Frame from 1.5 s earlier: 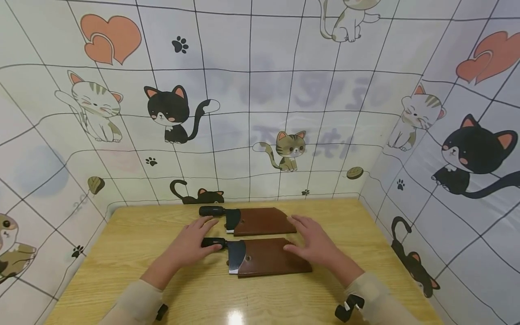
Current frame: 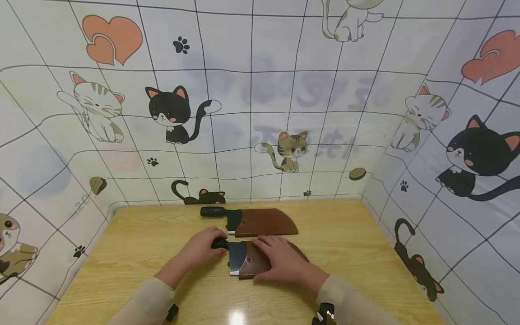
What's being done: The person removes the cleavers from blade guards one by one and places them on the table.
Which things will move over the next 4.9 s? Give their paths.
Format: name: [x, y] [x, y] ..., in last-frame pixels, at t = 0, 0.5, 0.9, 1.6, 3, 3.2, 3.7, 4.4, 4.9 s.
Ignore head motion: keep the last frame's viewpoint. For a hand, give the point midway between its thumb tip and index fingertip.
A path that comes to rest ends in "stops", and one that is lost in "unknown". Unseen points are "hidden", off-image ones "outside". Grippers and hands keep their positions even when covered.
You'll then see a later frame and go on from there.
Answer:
brown leather blade guard: [274, 259] [274, 259] [275, 258] [276, 256] [277, 253] [277, 254] [283, 250] [283, 253] [286, 252]
left hand: [229, 246] [229, 247] [229, 247] [227, 244] [225, 243] [225, 243] [221, 241] stops
right hand: [255, 259] [253, 261] [253, 260] [252, 258] [254, 255] [254, 255] [260, 252] [262, 254] [267, 254]

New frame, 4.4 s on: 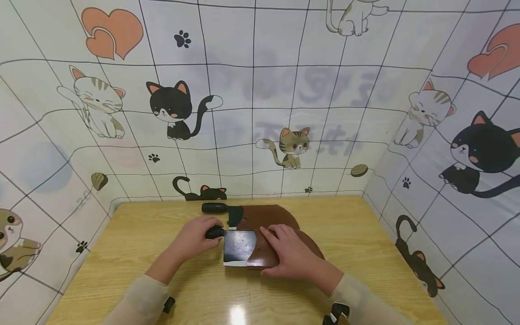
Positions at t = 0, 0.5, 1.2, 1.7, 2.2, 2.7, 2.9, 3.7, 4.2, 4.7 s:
black-handled cleaver: [239, 246] [238, 247] [229, 248] [225, 249] [221, 250] [215, 250] [213, 251] [206, 256] stops
brown leather blade guard: [284, 249] [288, 249] [290, 249] [290, 250] [293, 250] [298, 252] [299, 252] [303, 255] stops
left hand: [224, 234] [221, 235] [212, 236] [207, 237] [203, 238] [196, 238] [193, 239] [185, 245] stops
right hand: [264, 250] [268, 250] [270, 251] [270, 251] [272, 250] [279, 253] [281, 254] [287, 256] stops

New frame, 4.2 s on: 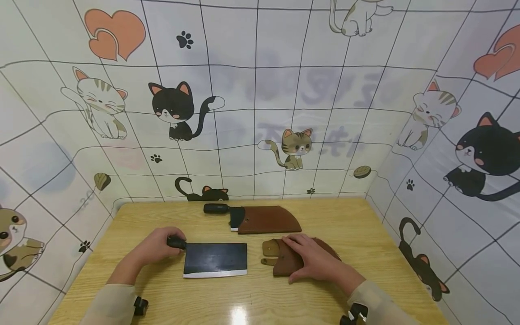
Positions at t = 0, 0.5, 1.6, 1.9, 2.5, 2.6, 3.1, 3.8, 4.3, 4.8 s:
left hand: [186, 249] [185, 249] [216, 213] [224, 210] [230, 207] [230, 207] [231, 209] [231, 208] stops
right hand: [287, 258] [287, 259] [273, 223] [263, 217] [254, 219] [252, 219] [249, 220] [250, 218] stops

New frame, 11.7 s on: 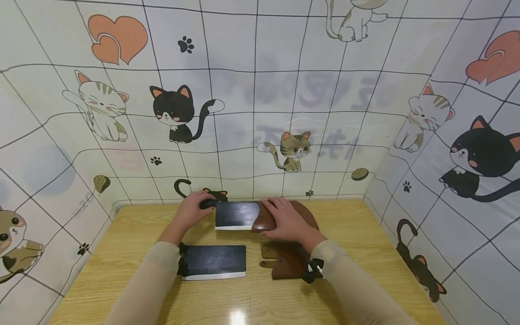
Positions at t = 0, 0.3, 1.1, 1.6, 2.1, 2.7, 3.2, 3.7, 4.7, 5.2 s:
black-handled cleaver: [232, 215] [231, 215] [229, 215] [228, 215] [225, 215] [217, 217] [211, 220] [209, 222] stops
brown leather blade guard: [284, 217] [286, 216] [290, 216] [292, 216] [293, 216] [293, 216] [296, 218] [296, 219] [295, 222] [294, 223]
left hand: [217, 204] [216, 205] [214, 205] [212, 205] [209, 205] [201, 207] [195, 210] [193, 212] stops
right hand: [264, 217] [266, 217] [269, 216] [270, 216] [272, 216] [275, 217] [278, 219] [278, 221] stops

